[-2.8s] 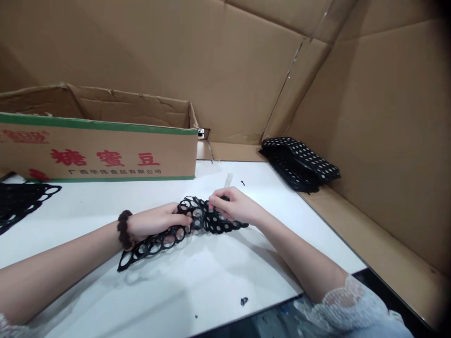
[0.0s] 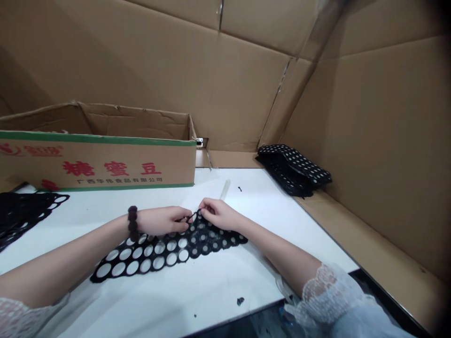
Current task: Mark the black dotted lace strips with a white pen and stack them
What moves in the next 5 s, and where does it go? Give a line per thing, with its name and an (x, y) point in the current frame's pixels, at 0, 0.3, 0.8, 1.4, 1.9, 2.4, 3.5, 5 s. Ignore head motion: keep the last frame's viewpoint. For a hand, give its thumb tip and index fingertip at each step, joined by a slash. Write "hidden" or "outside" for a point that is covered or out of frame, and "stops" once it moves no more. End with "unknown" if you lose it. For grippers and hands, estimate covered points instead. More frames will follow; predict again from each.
black perforated lace strip: (176, 246) (176, 240) (170, 243) (173, 243) (162, 249) (160, 248) (161, 237) (159, 235)
left hand: (192, 226)/(187, 229) (191, 225)/(186, 229) (190, 223)/(181, 226) (190, 225)/(184, 233) (184, 237)/(179, 237) (187, 235)/(185, 240) (183, 229)/(186, 229) (178, 226)/(177, 227)
right hand: (203, 211)/(201, 213) (206, 199)/(207, 202) (196, 218)/(197, 223) (217, 194)/(218, 199) (199, 228)/(202, 230) (194, 232)/(198, 231) (193, 142)/(189, 145) (205, 209)/(212, 214)

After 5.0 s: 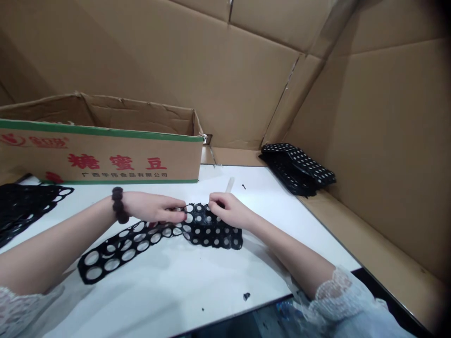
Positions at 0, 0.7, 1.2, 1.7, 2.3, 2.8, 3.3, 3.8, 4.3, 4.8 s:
black perforated lace strip: (168, 230) (163, 249) (160, 249) (157, 253) (158, 252) (156, 254) (156, 253) (153, 248) stops
left hand: (186, 222)/(185, 223) (203, 218)/(195, 224) (196, 222)/(185, 230) (199, 222)/(199, 230) (198, 222)/(196, 229) (193, 242)/(185, 237) (190, 239)/(188, 241) (188, 233)/(192, 233) (197, 234)/(189, 251) (194, 233)/(197, 237)
right hand: (212, 206)/(219, 212) (202, 212)/(198, 220) (224, 190)/(218, 194) (202, 216)/(208, 226) (216, 200)/(216, 208) (197, 231)/(208, 239) (217, 208)/(222, 214) (209, 211)/(212, 217) (191, 252)/(211, 243) (217, 205)/(220, 211)

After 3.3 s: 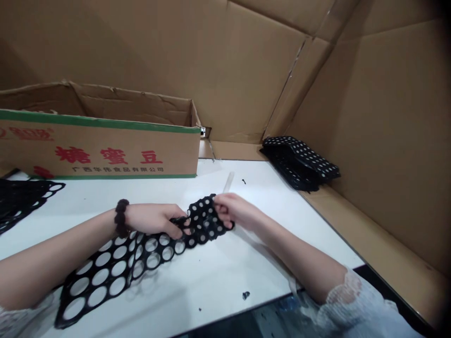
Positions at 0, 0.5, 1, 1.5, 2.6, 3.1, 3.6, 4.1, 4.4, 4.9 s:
left hand: (186, 237)/(184, 239) (184, 231)/(189, 230) (193, 232)/(185, 249) (190, 230)/(194, 235) (200, 215)/(201, 220) (197, 213)/(196, 221) (198, 221)/(188, 226) (196, 216)/(188, 225) (197, 229)/(185, 233) (196, 219)/(191, 225)
right hand: (215, 204)/(220, 210) (207, 208)/(209, 214) (187, 251)/(208, 241) (215, 201)/(218, 207) (193, 213)/(203, 219) (216, 192)/(220, 201) (199, 215)/(203, 225) (211, 196)/(214, 204) (209, 203)/(222, 211) (197, 220)/(205, 230)

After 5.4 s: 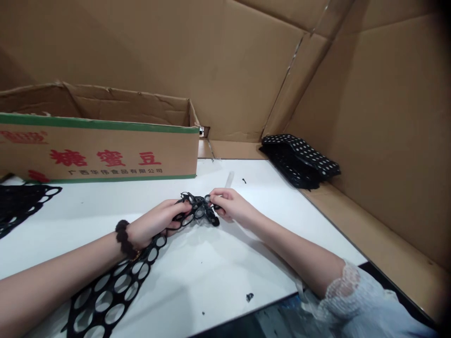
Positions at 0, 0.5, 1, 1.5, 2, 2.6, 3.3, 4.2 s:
black perforated lace strip: (147, 255) (149, 255) (146, 258) (147, 255) (145, 257) (137, 257) (148, 240) (168, 258)
left hand: (195, 207)/(186, 217) (199, 216)/(193, 225) (197, 217)/(191, 225) (195, 218)/(189, 225) (191, 220)/(184, 226) (199, 225)/(192, 239) (184, 233)/(182, 229) (216, 215)/(218, 221)
right hand: (208, 199)/(210, 205) (216, 199)/(216, 205) (200, 218)/(200, 226) (200, 216)/(198, 225) (224, 180)/(224, 186) (168, 101)/(174, 100) (220, 209)/(222, 212) (214, 218)/(221, 215)

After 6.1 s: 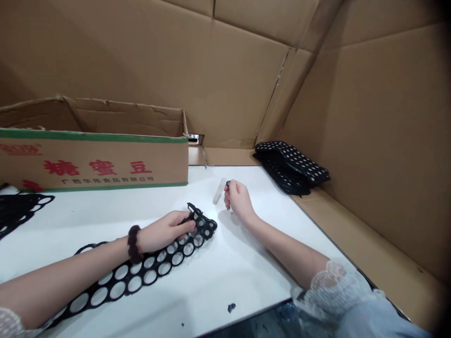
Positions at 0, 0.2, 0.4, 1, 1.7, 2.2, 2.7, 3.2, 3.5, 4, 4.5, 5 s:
left hand: (197, 220)/(188, 230) (197, 217)/(187, 226) (198, 217)/(188, 227) (202, 246)/(197, 240) (199, 222)/(198, 229) (197, 218)/(192, 230) (194, 211)/(191, 221) (194, 211)/(180, 222) (193, 211)/(190, 221) (196, 217)/(185, 227) (189, 205)/(185, 220) (194, 218)/(185, 230)
right hand: (225, 186)/(220, 197) (201, 213)/(206, 218) (196, 221)/(202, 221) (216, 193)/(218, 205) (198, 221)/(204, 225) (209, 200)/(205, 207) (202, 209)/(206, 217) (205, 207)/(209, 218) (223, 191)/(224, 200) (195, 214)/(202, 220) unknown

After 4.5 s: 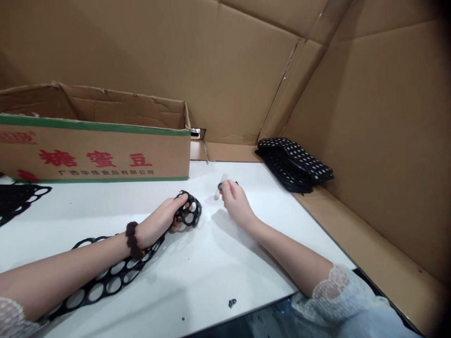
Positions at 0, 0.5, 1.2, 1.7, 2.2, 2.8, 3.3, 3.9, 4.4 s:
left hand: (191, 199)/(187, 214) (196, 213)/(186, 224) (195, 202)/(198, 211) (199, 210)/(197, 217) (197, 215)/(198, 221) (187, 214)/(195, 207) (191, 203)/(188, 209) (197, 207)/(192, 218) (199, 211)/(202, 215)

